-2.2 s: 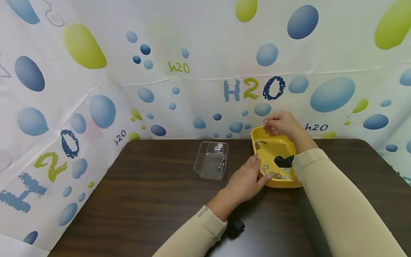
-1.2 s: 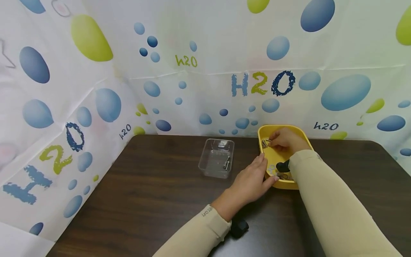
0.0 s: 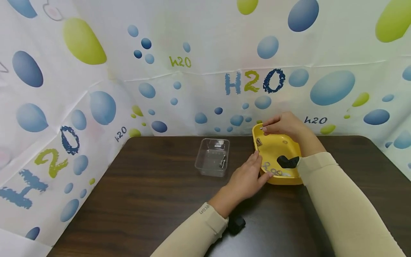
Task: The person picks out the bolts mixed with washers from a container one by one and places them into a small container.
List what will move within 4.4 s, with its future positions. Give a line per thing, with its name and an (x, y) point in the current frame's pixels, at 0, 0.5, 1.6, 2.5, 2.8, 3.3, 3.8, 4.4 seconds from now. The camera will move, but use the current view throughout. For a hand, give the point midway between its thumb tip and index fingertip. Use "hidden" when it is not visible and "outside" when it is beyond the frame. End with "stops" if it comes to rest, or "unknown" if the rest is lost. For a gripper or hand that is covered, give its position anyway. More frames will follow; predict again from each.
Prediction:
silver metal bolt: (262, 128) (269, 131) (266, 128) (236, 139) (224, 147) (215, 157) (214, 163) hidden
left hand: (261, 164) (262, 162) (238, 153) (201, 152) (201, 155) stops
right hand: (258, 128) (264, 130) (261, 127) (231, 140) (219, 148) (209, 158) (208, 164) (210, 167)

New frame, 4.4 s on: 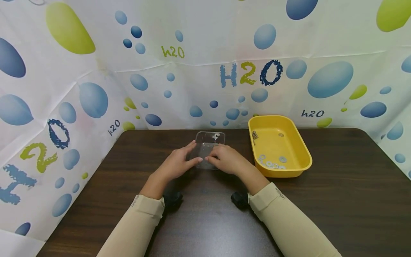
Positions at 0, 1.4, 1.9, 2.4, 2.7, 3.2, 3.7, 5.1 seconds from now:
silver metal bolt: (256, 134) (256, 134) (256, 134) (256, 134) (256, 134) (256, 133) (258, 133) (259, 127)
right hand: (204, 162) (209, 138) (236, 107) (250, 119) (252, 130) (251, 137) (254, 137) (254, 128)

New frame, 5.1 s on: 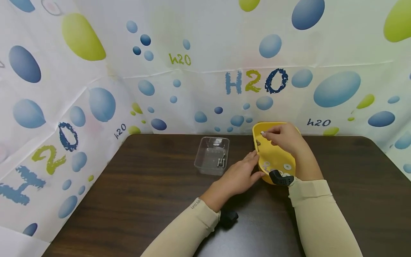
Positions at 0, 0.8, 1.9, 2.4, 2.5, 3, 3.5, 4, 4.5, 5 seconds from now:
silver metal bolt: (264, 133) (254, 138) (221, 151) (216, 159) (216, 159) (214, 163) (214, 165) (206, 154) stops
left hand: (257, 164) (226, 160) (198, 154) unknown
right hand: (258, 135) (249, 141) (215, 151) (209, 158) (209, 160) (208, 163) (207, 163) (207, 163) (208, 162) (218, 143)

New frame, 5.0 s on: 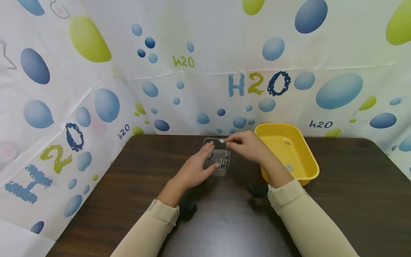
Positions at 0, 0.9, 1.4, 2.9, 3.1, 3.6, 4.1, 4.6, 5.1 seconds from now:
silver metal bolt: (261, 144) (261, 144) (261, 144) (262, 146) (263, 146) (271, 133) (270, 131) (255, 137) (237, 146)
left hand: (212, 155) (259, 164) (264, 165) unknown
right hand: (220, 144) (257, 121) (258, 137) (259, 148) (260, 146) (265, 132) (262, 131) (249, 137) (231, 147)

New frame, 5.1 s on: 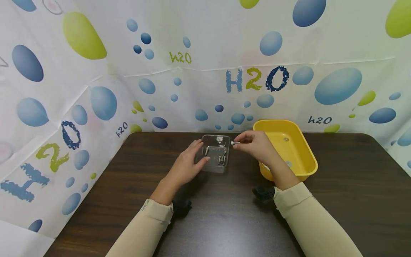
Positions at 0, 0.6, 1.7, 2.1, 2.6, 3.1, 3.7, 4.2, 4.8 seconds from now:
silver metal bolt: (235, 143) (220, 151) (211, 160) (210, 161) (210, 164) (210, 163) (210, 156) stops
left hand: (202, 150) (199, 153) (199, 155) (198, 156) (197, 158) (197, 158) (198, 157) (203, 154) (232, 155)
right hand: (229, 144) (214, 151) (205, 160) (204, 160) (204, 161) (204, 161) (206, 156) (225, 135) (256, 132)

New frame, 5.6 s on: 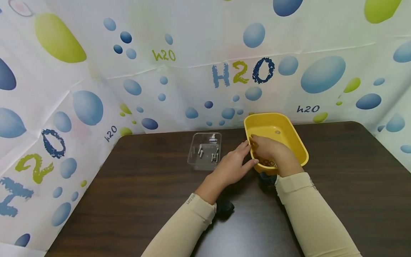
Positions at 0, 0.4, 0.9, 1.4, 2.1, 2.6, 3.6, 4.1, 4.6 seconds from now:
silver metal bolt: (252, 144) hidden hidden hidden (254, 148) (254, 148) (255, 148) (253, 140) (240, 128)
left hand: (250, 152) (250, 152) (250, 153) (250, 152) (250, 153) (250, 152) (249, 154) (240, 154) (219, 147)
right hand: (244, 146) (246, 149) (247, 151) (246, 148) (248, 151) (249, 151) (249, 150) (249, 141) (237, 128)

